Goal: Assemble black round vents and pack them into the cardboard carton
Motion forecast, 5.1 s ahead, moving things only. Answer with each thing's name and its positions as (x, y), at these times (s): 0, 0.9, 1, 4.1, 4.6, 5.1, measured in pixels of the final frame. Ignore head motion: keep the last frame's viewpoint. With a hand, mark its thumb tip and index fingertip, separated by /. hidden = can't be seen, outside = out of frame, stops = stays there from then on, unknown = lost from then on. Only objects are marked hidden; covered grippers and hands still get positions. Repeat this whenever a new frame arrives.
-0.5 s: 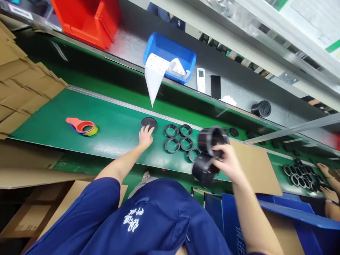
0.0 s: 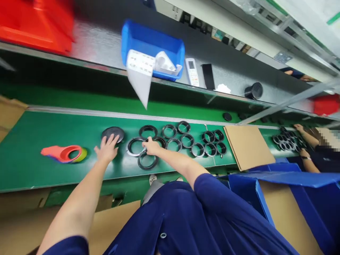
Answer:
black round vent cover: (113, 135) (125, 145) (127, 149) hidden hidden hidden
black vent ring housing: (114, 138) (128, 147) (130, 149) hidden hidden hidden
left hand: (116, 147)/(116, 137) (136, 151)/(122, 138) (138, 154)/(124, 140) outside unknown
right hand: (147, 154)/(142, 150) (176, 167)/(171, 167) (174, 169)/(168, 170) outside (166, 112)/(167, 110) (168, 71)/(164, 74)

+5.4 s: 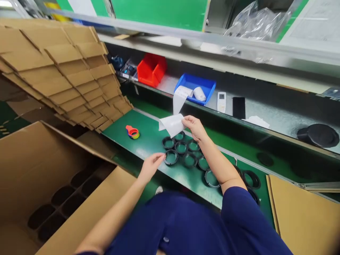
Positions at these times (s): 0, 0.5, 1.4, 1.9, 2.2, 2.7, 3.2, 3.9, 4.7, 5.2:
short curled white label sheet: (172, 125) (167, 140) (156, 107) (152, 90) (155, 93) (155, 95) (155, 101) (157, 109) (169, 125) (173, 121)
left hand: (164, 157)/(165, 157) (152, 137)/(158, 140) (161, 98)/(161, 101) (167, 93)/(180, 89) (171, 96)/(182, 92) (170, 97)/(181, 93) (171, 98)/(181, 91) (174, 104)/(181, 95) (170, 115)/(171, 112) (175, 112)/(176, 111)
right hand: (182, 119)/(181, 121) (172, 136)/(174, 137) (181, 96)/(185, 96) (181, 103)/(187, 98) (185, 98)/(186, 95) (182, 105)/(179, 105) (173, 117)/(172, 118) (171, 124)/(173, 124) (171, 107)/(168, 110) (175, 108)/(175, 110)

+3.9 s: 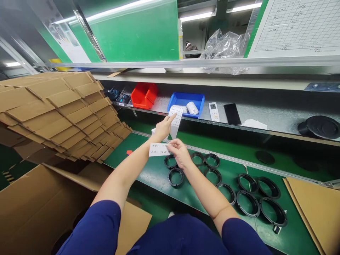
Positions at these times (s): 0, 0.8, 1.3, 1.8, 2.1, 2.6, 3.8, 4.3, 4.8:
long white label strip with roll: (176, 116) (180, 113) (182, 111) (181, 110) (183, 110) (179, 116) (181, 114) stops
short curled white label sheet: (154, 131) (169, 144) (173, 138) (171, 137) (172, 140) (172, 140) (158, 160) (182, 191) (170, 190)
white printed weight label: (159, 149) (160, 150) (162, 146) (161, 148) (162, 151) (159, 148) (135, 179) (155, 203) (146, 214)
torn white backing paper: hidden hidden hidden hidden hidden hidden hidden (205, 198) (178, 227)
left hand: (170, 123)/(175, 114) (169, 134)/(169, 130) (172, 129)/(174, 129) (168, 126)/(170, 127) (173, 128)/(171, 126) (175, 128)/(175, 133) (160, 148)/(161, 151) (184, 170)/(185, 175) (161, 171)/(166, 176)
right hand: (167, 145)/(170, 145) (168, 126)/(166, 129) (172, 126)/(173, 128) (168, 124)/(170, 126) (169, 123)/(171, 125) (178, 120)/(181, 118) (160, 162)/(161, 158) (200, 195)/(203, 191) (175, 216)/(180, 214)

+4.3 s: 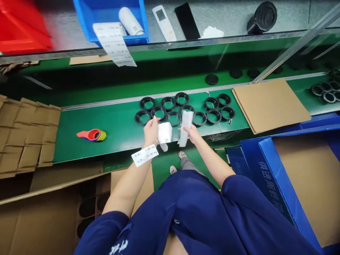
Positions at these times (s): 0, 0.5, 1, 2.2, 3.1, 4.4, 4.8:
short curled white label sheet: (165, 133) (153, 138) (177, 141) (179, 146) (176, 147) (180, 137) (173, 144)
white printed weight label: (145, 155) (141, 167) (145, 171) (152, 185) (152, 186) (171, 159) (158, 186)
torn white backing paper: (185, 127) (174, 155) (194, 134) hidden hidden hidden hidden
left hand: (157, 115)/(160, 120) (131, 128)/(141, 130) (176, 131)/(177, 128) (178, 138)/(176, 133) (173, 142)/(173, 136) (176, 133)/(172, 135) (168, 141)/(168, 139)
right hand: (181, 128)/(181, 125) (168, 150)/(171, 147) (186, 139)/(187, 135) (190, 138)/(185, 133) (185, 141)/(182, 138) unknown

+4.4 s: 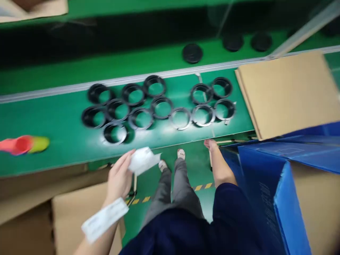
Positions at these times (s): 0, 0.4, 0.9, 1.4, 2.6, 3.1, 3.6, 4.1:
short curled white label sheet: (143, 161) (114, 189) outside outside (190, 170) hidden hidden hidden
white printed weight label: (105, 220) outside outside outside (152, 192) (146, 222) (140, 254) outside
left hand: (130, 160)/(132, 154) (90, 197)/(107, 177) outside/(67, 228) outside/(118, 220) (179, 171)/(178, 165) unknown

